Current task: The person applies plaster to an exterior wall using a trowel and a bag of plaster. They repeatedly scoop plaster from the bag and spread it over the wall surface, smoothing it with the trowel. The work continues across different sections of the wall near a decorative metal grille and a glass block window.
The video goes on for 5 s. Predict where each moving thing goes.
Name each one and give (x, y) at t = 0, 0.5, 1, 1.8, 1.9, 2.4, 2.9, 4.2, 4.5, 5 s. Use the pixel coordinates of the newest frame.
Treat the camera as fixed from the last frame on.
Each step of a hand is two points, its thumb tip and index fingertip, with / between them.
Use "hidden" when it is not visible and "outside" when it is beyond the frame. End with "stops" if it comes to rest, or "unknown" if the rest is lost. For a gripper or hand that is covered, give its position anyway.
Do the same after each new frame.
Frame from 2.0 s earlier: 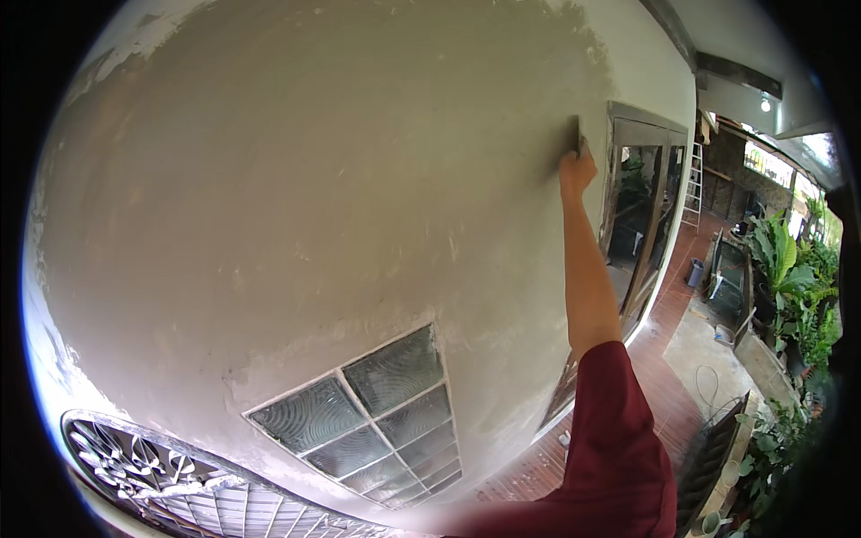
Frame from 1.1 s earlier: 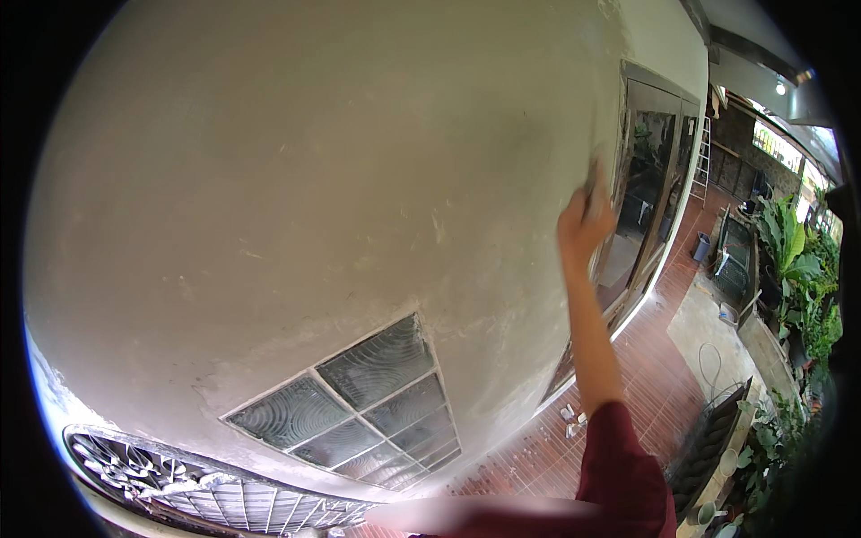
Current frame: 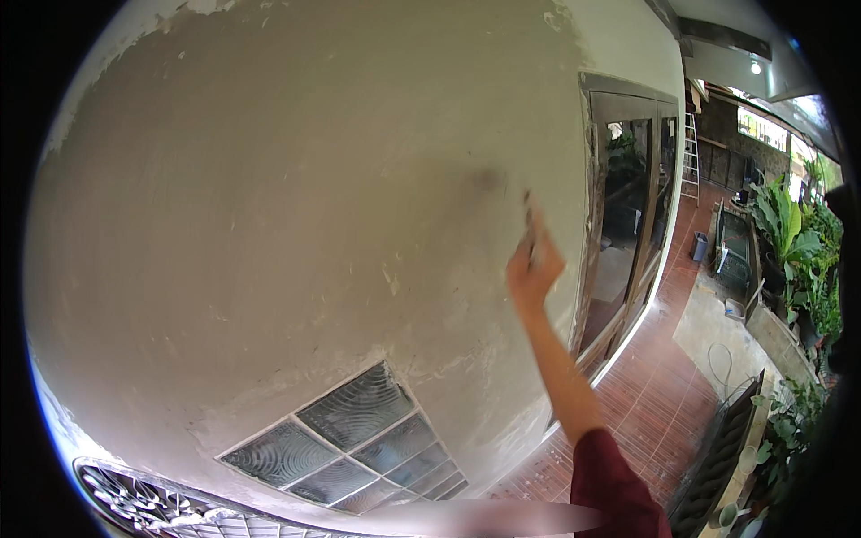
red plaster-coated scraper trowel: (529, 222) (456, 224) (527, 432) (441, 498) (434, 503) (431, 509) (455, 498) (438, 343) (500, 326) (442, 354)
plastic bag of plaster: outside outside outside (371, 522) (373, 525) (374, 524) (384, 521) (356, 537) stops
left hand: outside outside outside (375, 519)/(376, 498) (381, 524)/(383, 505) (384, 524)/(384, 505) (393, 520)/(387, 505) (356, 529)/(347, 516) (359, 526)/(351, 512) (353, 527)/(345, 517)
right hand: (528, 232)/(529, 201) (458, 248)/(447, 221) (530, 450)/(534, 434) (459, 507)/(453, 488) (450, 512)/(443, 493) (446, 515)/(440, 498) (472, 504)/(465, 492) (439, 352)/(424, 338) (497, 333)/(489, 311) (443, 373)/(426, 362)

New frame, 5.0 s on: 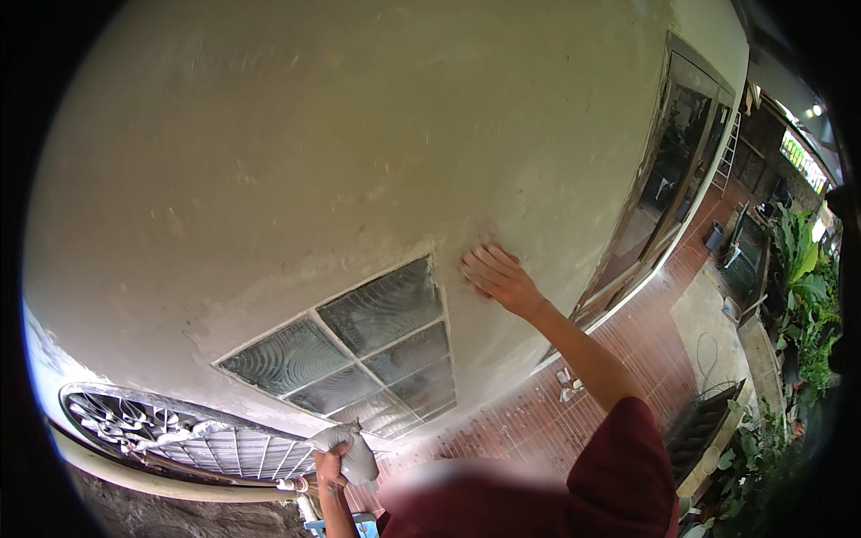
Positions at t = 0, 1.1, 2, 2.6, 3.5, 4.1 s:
red plaster-coated scraper trowel: (482, 261) (504, 374) (367, 433) (379, 404) (372, 422) (287, 143)
plastic bag of plaster: (351, 452) (366, 449) (308, 454) (310, 441) (310, 452) (304, 467)
left hand: (349, 443)/(341, 431) (371, 438)/(369, 427) (319, 447)/(313, 428) (316, 431)/(308, 418) (317, 445)/(308, 430) (300, 452)/(295, 442)
right hand: (478, 281)/(465, 266) (519, 391)/(506, 369) (391, 435)/(373, 415) (405, 409)/(393, 391) (394, 415)/(376, 403) (306, 177)/(260, 146)

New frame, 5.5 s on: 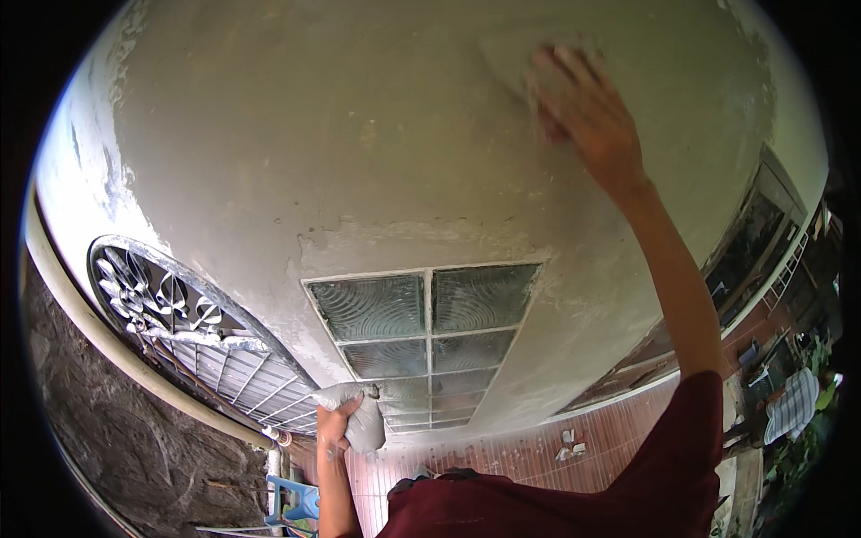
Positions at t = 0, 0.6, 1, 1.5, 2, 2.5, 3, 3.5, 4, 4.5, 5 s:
red plaster-coated scraper trowel: (545, 81) (532, 292) (677, 168) (510, 223) (459, 374) (419, 402) (415, 403) (446, 344) (416, 130) (368, 277) (347, 239)
plastic bag of plaster: (358, 414) (365, 428) (354, 436) (325, 442) (332, 422) (342, 403) (341, 403) (332, 411) (319, 432) stops
left hand: (359, 398)/(353, 388) (368, 413)/(363, 399) (356, 421)/(351, 405) (323, 425)/(319, 411) (336, 409)/(335, 392) (353, 392)/(353, 373) (354, 395)/(355, 378) (339, 398)/(337, 386) (322, 421)/(321, 411) stops
right hand: (556, 109)/(538, 80) (552, 318)/(530, 309) (659, 189)/(680, 147) (494, 246)/(510, 204) (458, 402)/(456, 383) (447, 417)/(434, 396) (443, 414)/(430, 394) (464, 373)/(456, 332) (428, 160)/(402, 113) (376, 298)/(344, 283) (349, 265)/(329, 247)

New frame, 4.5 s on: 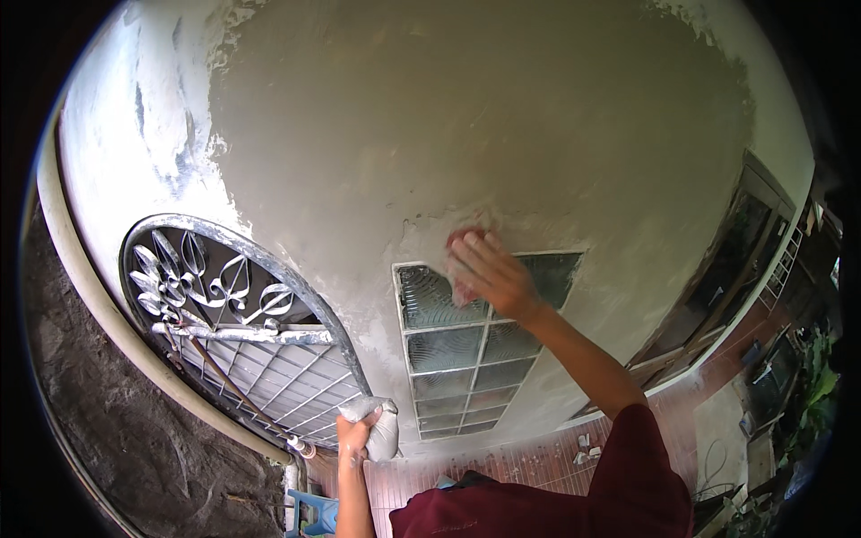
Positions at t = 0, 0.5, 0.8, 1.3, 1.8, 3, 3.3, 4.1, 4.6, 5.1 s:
red plaster-coated scraper trowel: (467, 256) (435, 230) (487, 177) (457, 282) (581, 78) (410, 388) (408, 400) (422, 383) (442, 225) (357, 287)
plastic bag of plaster: (377, 425) (380, 427) (371, 433) (370, 439) (365, 440) (343, 419) (348, 426) (356, 427) (353, 465) (348, 472)
left hand: (381, 411)/(377, 401) (383, 414)/(378, 405) (372, 418)/(365, 409) (369, 424)/(362, 415) (365, 425)/(358, 415) (345, 400)/(340, 391) (356, 406)/(349, 395) (355, 412)/(351, 400) (325, 457)/(327, 444) (321, 470)/(326, 457)
right hand: (469, 275)/(450, 259) (434, 253)/(419, 236) (494, 209)/(476, 189) (471, 304)/(453, 291) (575, 103)/(574, 64) (431, 384)/(411, 378) (424, 393)/(410, 391) (444, 380)/(429, 373) (450, 256)/(447, 221) (364, 307)/(342, 291)

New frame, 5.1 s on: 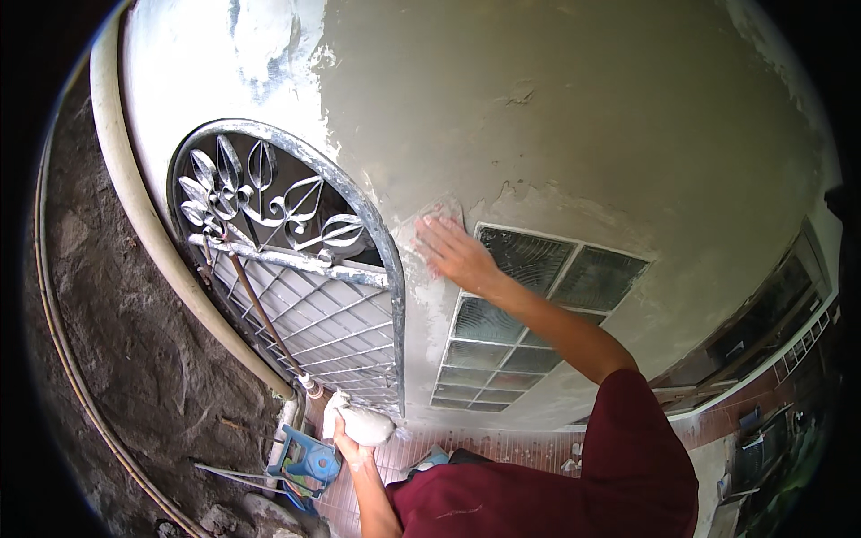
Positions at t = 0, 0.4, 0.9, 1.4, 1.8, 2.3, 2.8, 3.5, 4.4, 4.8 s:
red plaster-coated scraper trowel: (430, 237) (516, 215) (517, 235) (447, 368) (439, 372) (435, 368) (432, 369) (426, 372) (524, 370) (569, 379)
plastic bag of plaster: (361, 422) (365, 424) (393, 416) (419, 382) (412, 380) (411, 378) (408, 379) (403, 381) (507, 401) (544, 403)
left hand: (335, 415)/(342, 402) (339, 413)/(347, 402) (368, 402)/(378, 388) (430, 376)/(420, 357) (416, 379)/(411, 365) (412, 377)/(404, 360) (407, 377)/(405, 366) (400, 379)/(401, 369) (511, 360)/(526, 363) (565, 365)/(570, 374)
right hand: (432, 259)/(415, 237) (513, 226)/(499, 202) (548, 236)/(529, 227) (478, 319)/(474, 285) (536, 142)/(528, 108) (539, 141)/(526, 104) (544, 145)/(529, 106) (552, 136)/(549, 104) (702, 508)/(711, 485) unknown

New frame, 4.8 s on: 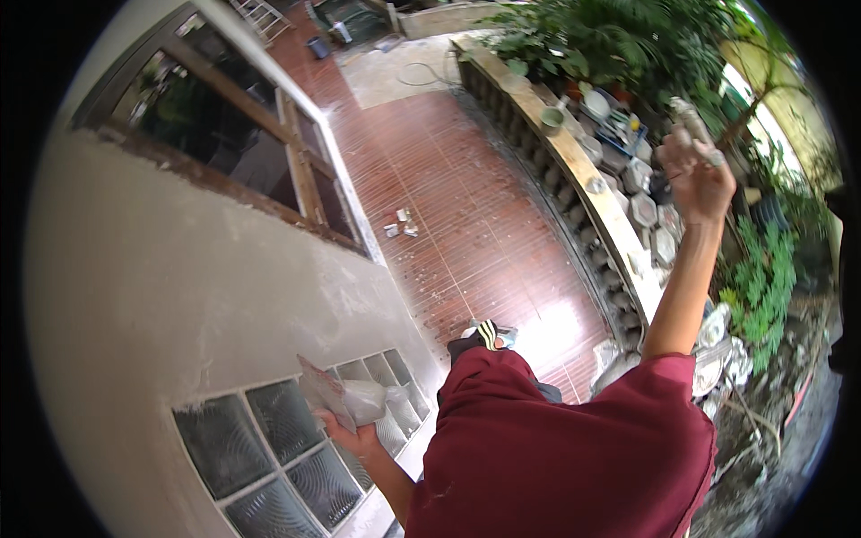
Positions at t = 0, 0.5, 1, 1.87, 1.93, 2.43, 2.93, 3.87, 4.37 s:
red plaster-coated scraper trowel: (324, 390) (313, 338) (321, 333) (337, 391) (336, 395) (338, 362) (352, 314) (160, 521) hidden
plastic bag of plaster: (362, 401) (349, 361) (356, 359) (377, 404) (378, 406) (375, 382) (379, 353) (424, 508) (464, 508)
left hand: (314, 413)/(319, 385) (297, 358)/(310, 334) (304, 351)/(318, 330) (331, 420)/(328, 392) (334, 424)/(330, 396) (326, 384)/(333, 357) (344, 340)/(336, 321) outside/(403, 520) outside/(455, 527)
right hand: (701, 144)/(670, 105) (715, 207)/(722, 199) (761, 196)/(759, 184) (446, 131)/(427, 156) (435, 130)/(416, 155) (702, 201)/(709, 202) (471, 248)/(460, 234) (159, 504)/(149, 503) unknown

